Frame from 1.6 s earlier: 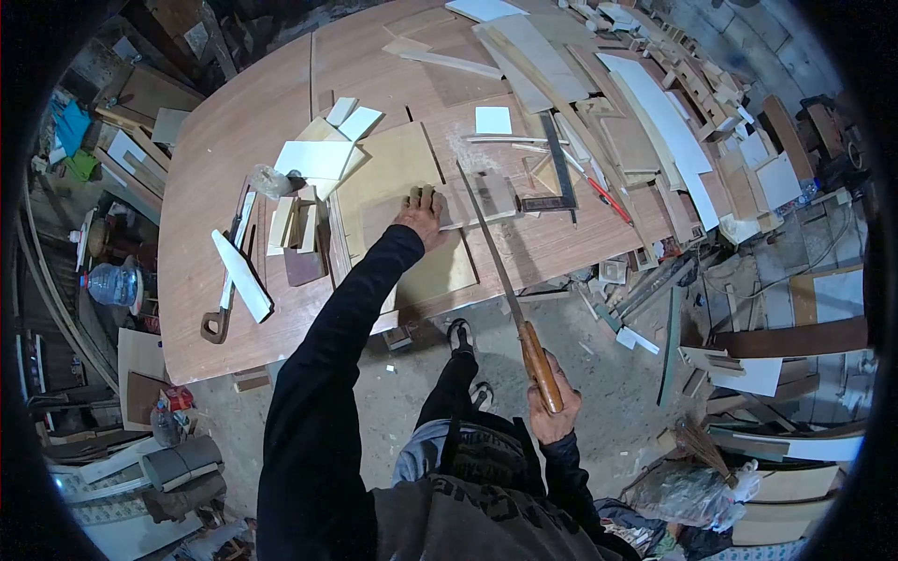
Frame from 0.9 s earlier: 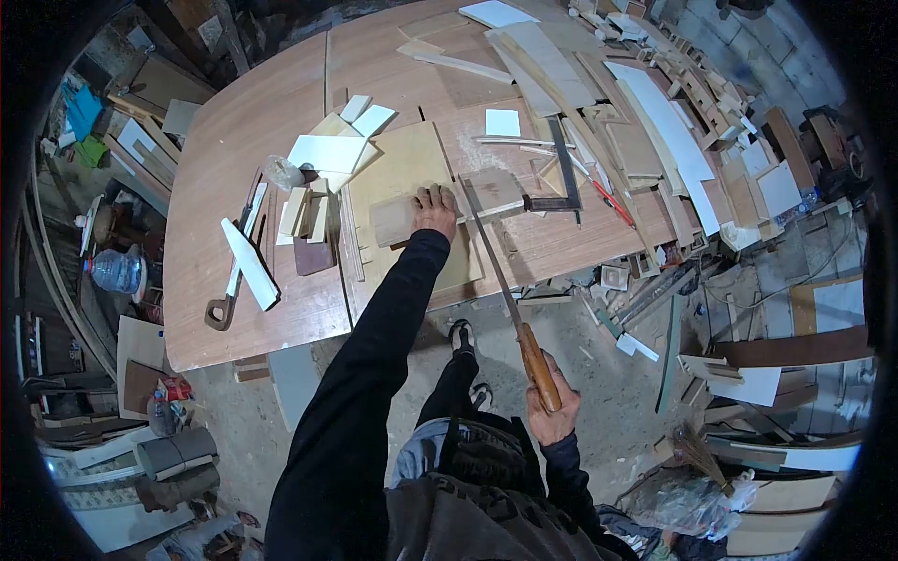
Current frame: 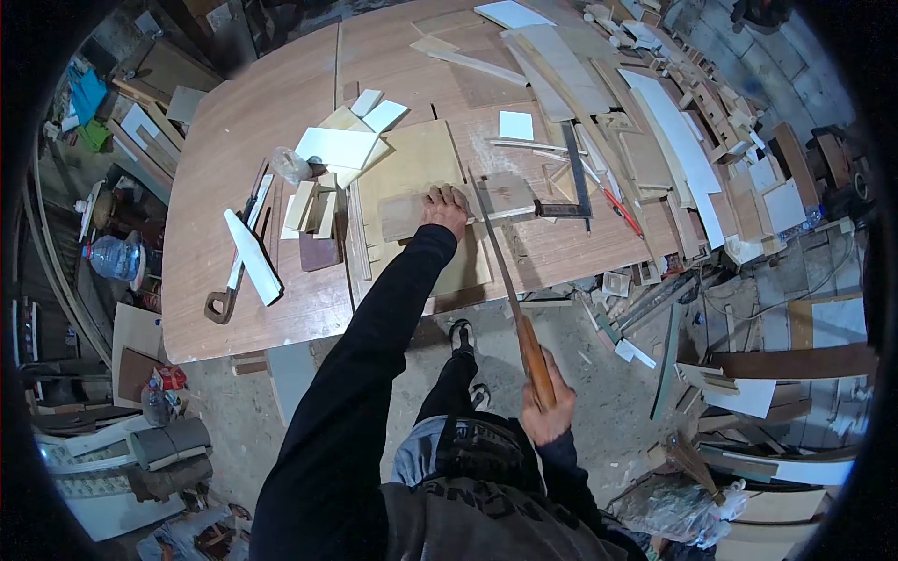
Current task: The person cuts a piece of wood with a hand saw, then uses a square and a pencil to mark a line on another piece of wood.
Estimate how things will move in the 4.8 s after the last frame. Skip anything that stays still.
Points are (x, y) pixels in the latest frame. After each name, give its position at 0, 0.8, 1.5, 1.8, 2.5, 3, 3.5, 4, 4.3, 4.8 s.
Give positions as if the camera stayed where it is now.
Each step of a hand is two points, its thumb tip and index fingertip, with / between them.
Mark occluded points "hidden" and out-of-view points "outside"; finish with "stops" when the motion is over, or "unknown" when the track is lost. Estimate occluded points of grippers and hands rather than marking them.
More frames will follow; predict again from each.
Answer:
hand saw with straight wooden handle: (516, 306) (513, 299) (512, 299) (514, 304) (513, 296) (502, 254) (503, 248) (497, 232) (509, 265) (499, 236)
rectangular light wooden board: (456, 205) (458, 207) (459, 207) (459, 208) (457, 206) (455, 200) (457, 200) (450, 189) stops
left hand: (455, 213)/(450, 193) (453, 211)/(452, 193) (455, 213)/(452, 197) (455, 211)/(452, 195) (454, 208)/(455, 197) (453, 205)/(456, 198) (452, 205)/(461, 191) (456, 193)/(450, 182) stops
right hand: (530, 381)/(538, 342) (530, 383)/(539, 341) (527, 382)/(537, 344) (527, 379)/(539, 338) (529, 375)/(539, 334) (520, 335)/(534, 291) (520, 328)/(530, 284) (518, 312)/(529, 267) (531, 351)/(542, 305) (522, 317)/(532, 272)

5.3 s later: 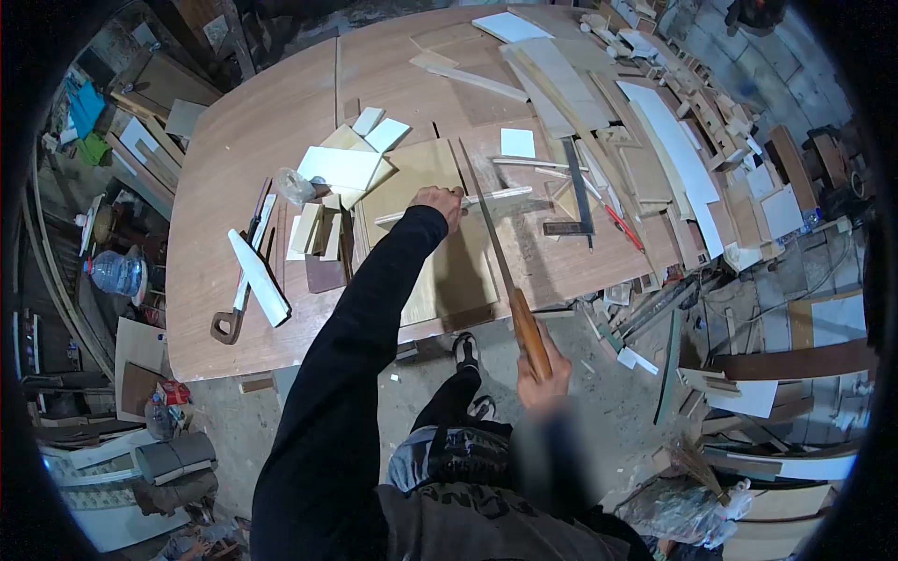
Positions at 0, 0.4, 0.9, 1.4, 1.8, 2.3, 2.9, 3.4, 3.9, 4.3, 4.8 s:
hand saw with straight wooden handle: (507, 272) (543, 285) (529, 294) (534, 293) (534, 310) (529, 317) (527, 328) (523, 315) (516, 283) (510, 277) (512, 286)
rectangular light wooden board: (453, 205) (462, 230) (463, 232) (468, 223) (462, 230) stops
left hand: (459, 209)/(451, 196) (463, 241)/(462, 220) (464, 262)/(448, 208) (463, 232)/(464, 210) (461, 237)/(458, 219) (481, 214)/(464, 219) (475, 215)/(458, 222) (477, 212)/(465, 223) (480, 214)/(459, 223) (474, 233)/(462, 226) (471, 234)/(460, 225)
right hand: (528, 358)/(533, 320) (561, 379)/(574, 345) (548, 375)/(559, 338) (554, 380)/(565, 342) (554, 390)/(568, 355) (546, 398)/(563, 360) (540, 409)/(558, 371) (541, 395)/(550, 355) (535, 366)/(541, 326) (524, 355)/(538, 313) (528, 366)/(539, 325)

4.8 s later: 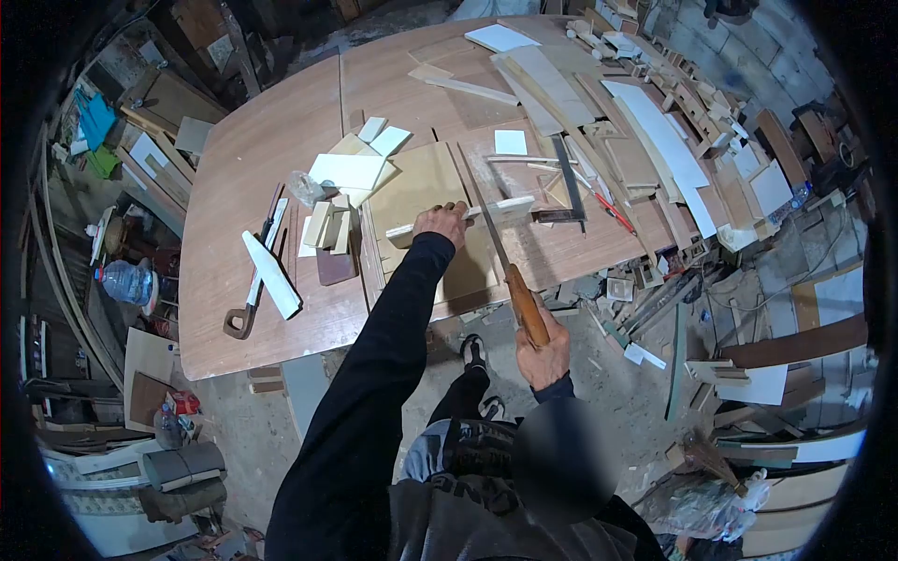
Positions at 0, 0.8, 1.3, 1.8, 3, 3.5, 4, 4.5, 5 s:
hand saw with straight wooden handle: (505, 255) (515, 276) (507, 251) (507, 258) (502, 242) (494, 225) (495, 230) (494, 225) (491, 216)
rectangular light wooden board: (460, 222) (457, 214) (457, 212) (458, 214) (458, 212) (454, 205) stops
left hand: (468, 221)/(458, 214) (466, 213)/(455, 203) (466, 214)/(457, 201) (463, 219)/(455, 206) (466, 214)/(452, 200) (461, 208)/(451, 192) (462, 210)/(453, 191) (458, 207)/(451, 187) (457, 181)/(448, 187)
right hand: (525, 331)/(532, 290) (536, 351)/(547, 309) (528, 325)/(535, 286) (530, 332)/(540, 292) (521, 311)/(534, 282) (512, 287)/(522, 261) (513, 294)/(525, 268) (514, 287)/(524, 258) (510, 274)/(518, 247)

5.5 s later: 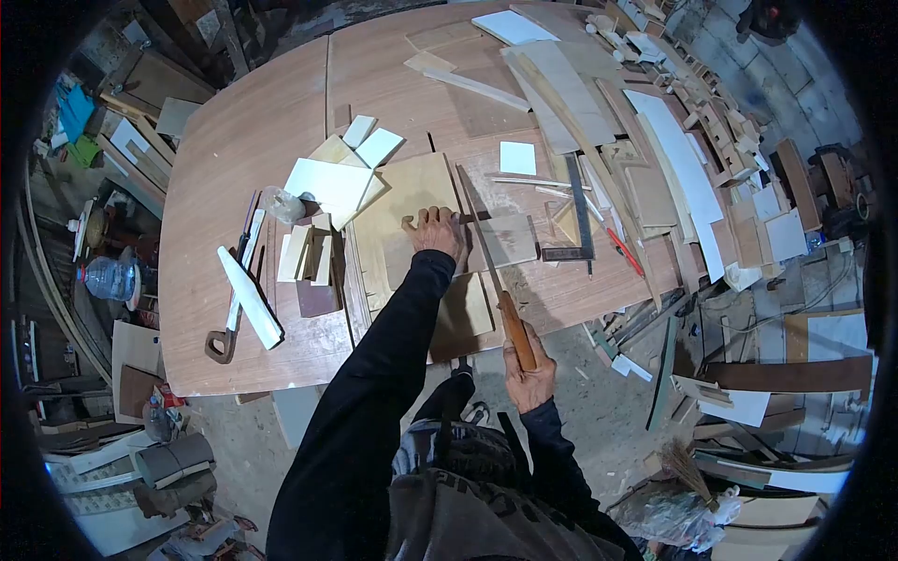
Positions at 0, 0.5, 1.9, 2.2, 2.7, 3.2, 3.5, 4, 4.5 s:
hand saw with straight wooden handle: (498, 280) (502, 297) (500, 308) (503, 321) (505, 334) (507, 333) (509, 341) (511, 353) (512, 361)
rectangular light wooden board: (460, 247) (461, 255) (460, 257) (461, 268) stops
left hand: (454, 221)/(447, 219) (468, 257)/(463, 228) (469, 261)/(458, 232) (470, 263)/(460, 240) (466, 269)/(460, 248) (468, 271)/(462, 246) stops
right hand: (509, 348)/(520, 324) (514, 361)/(526, 336) (509, 369)/(524, 344) (509, 380)/(524, 355) (510, 397)/(522, 375) (512, 393)/(525, 368) (515, 403)/(528, 379) (519, 417)/(530, 395) (518, 419)/(529, 395)

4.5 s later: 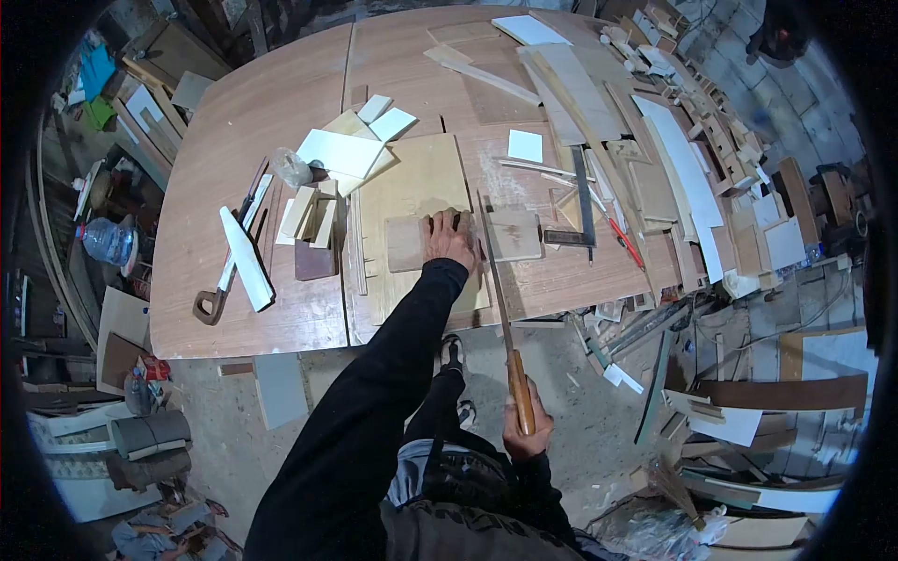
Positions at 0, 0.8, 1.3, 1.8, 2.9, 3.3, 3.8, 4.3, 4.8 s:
hand saw with straight wooden handle: (509, 334) (504, 308) (506, 328) (508, 335) (500, 278) (507, 320) (508, 319) (506, 308) (496, 269)
right hand: (512, 396)/(525, 371) (509, 374)/(521, 352) (507, 393)/(521, 368) (508, 399)/(525, 375) (502, 340)/(517, 316) (509, 386)/(523, 361) (508, 386)/(525, 364) (508, 373)/(522, 350) (502, 337)/(514, 316)

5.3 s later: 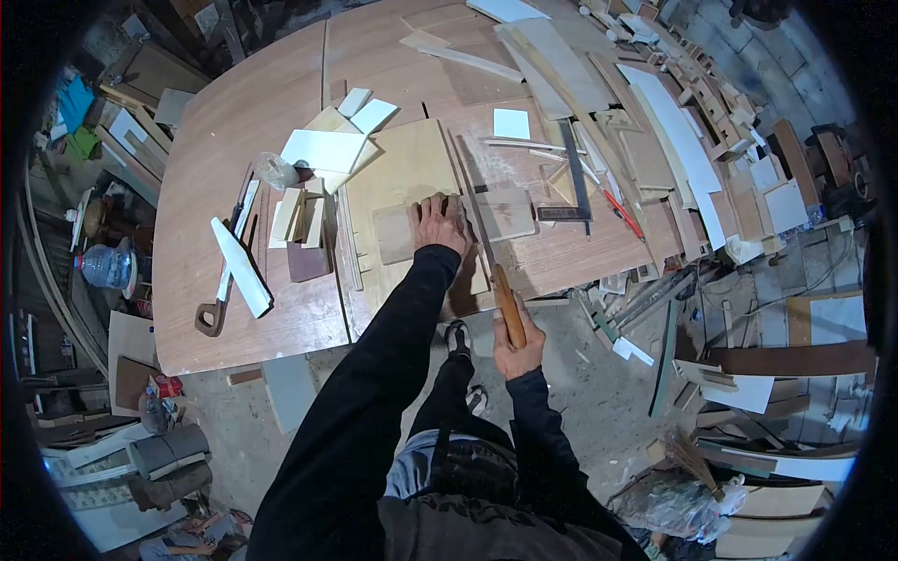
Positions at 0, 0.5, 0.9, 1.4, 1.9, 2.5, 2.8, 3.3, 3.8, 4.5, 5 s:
hand saw with straight wooden handle: (491, 254) (510, 326) (505, 310) (508, 331) (514, 332) (521, 318) (522, 321) (509, 294) (533, 309) (526, 310) (514, 297)
rectangular light wooden board: (455, 224) (455, 224) (454, 223) (454, 223) (456, 221) (455, 213) (455, 215) (455, 214) (456, 207) (450, 202) (449, 212)
left hand: (458, 223)/(453, 196) (459, 225)/(455, 199) (462, 225)/(455, 198) (456, 223)/(454, 200) (464, 250)/(454, 201) (455, 224)/(455, 209) (451, 216)/(456, 209) (451, 220)/(451, 210) (453, 201)/(452, 193) (462, 204)/(452, 184) (458, 183)/(442, 191)
right hand: (500, 315)/(511, 294) (518, 392)/(527, 371) (512, 375)/(525, 350) (513, 395)/(527, 372) (521, 403)/(538, 379) (529, 393)/(546, 367) (531, 397)/(550, 370) (518, 372)/(533, 345) (537, 385)/(554, 359) (538, 390)/(554, 361) (524, 372)/(539, 343)

